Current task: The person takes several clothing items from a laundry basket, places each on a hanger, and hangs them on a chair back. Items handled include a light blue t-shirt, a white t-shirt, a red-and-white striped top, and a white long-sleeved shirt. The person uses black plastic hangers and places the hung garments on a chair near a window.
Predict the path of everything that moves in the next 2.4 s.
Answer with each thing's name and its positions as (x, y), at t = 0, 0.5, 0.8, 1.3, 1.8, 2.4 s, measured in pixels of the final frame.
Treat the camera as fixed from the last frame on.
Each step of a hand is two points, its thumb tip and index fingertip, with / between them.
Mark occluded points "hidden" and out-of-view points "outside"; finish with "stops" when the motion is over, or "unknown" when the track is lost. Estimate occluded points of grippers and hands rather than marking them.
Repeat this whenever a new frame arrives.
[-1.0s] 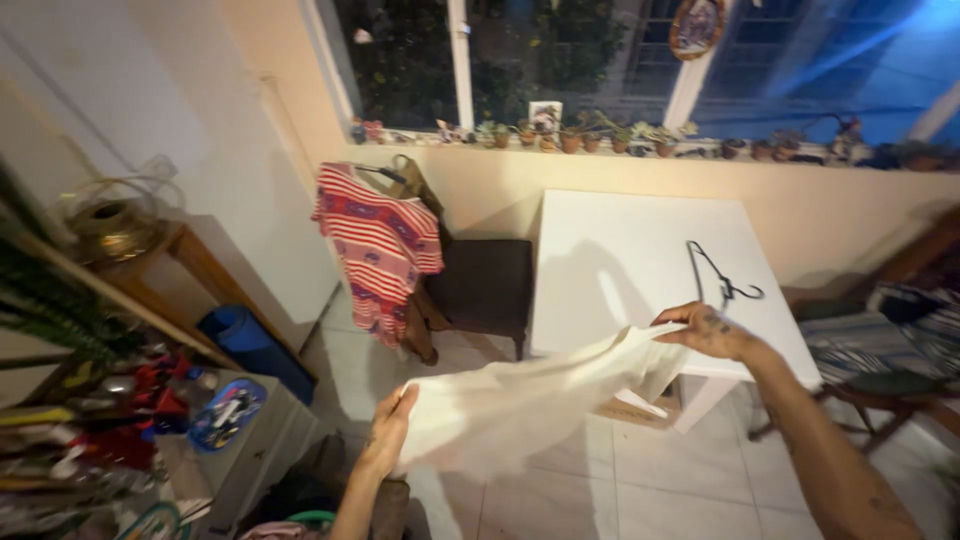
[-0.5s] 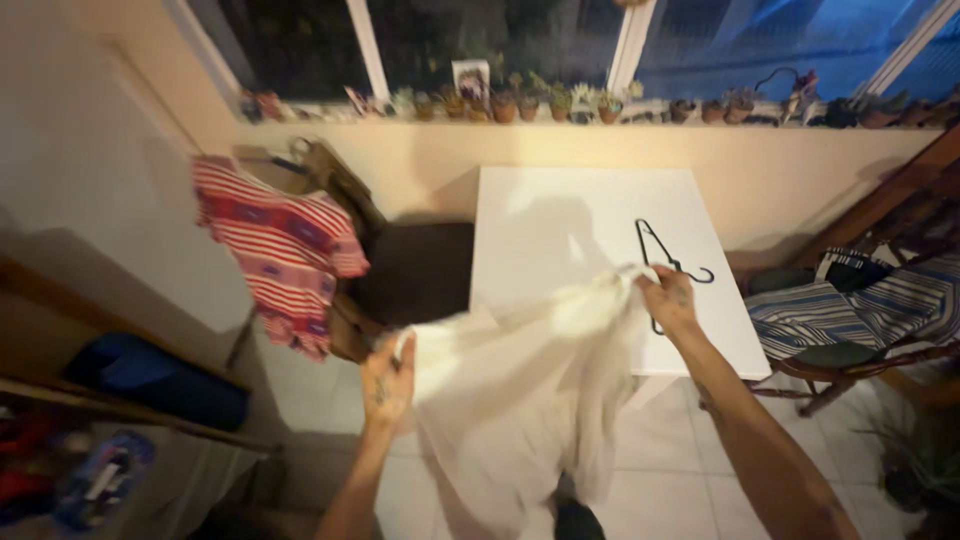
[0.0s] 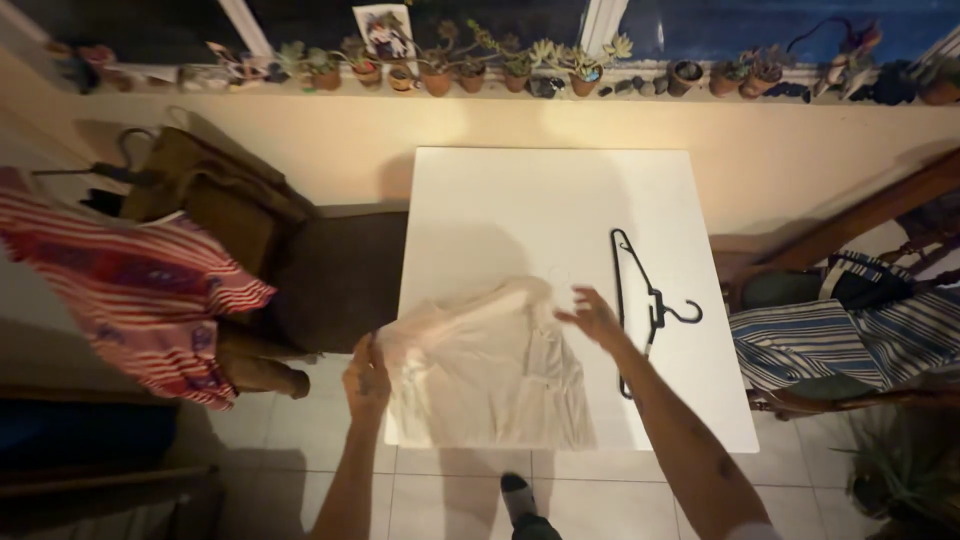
white shirt: (483, 368) (485, 338) (485, 338) (485, 338) (481, 349) (470, 346)
black plastic hanger: (645, 310) (639, 315) (523, 358) outside outside (514, 506)
left hand: (379, 345)/(371, 335) (498, 408)/(503, 402) (535, 401)/(505, 374) outside (478, 535)/(462, 529) (522, 474)/(518, 443)
right hand: (580, 294)/(582, 285) (626, 366)/(632, 383) (532, 437)/(527, 445) (570, 436)/(607, 420) (528, 434)/(522, 449) (567, 427)/(569, 425)

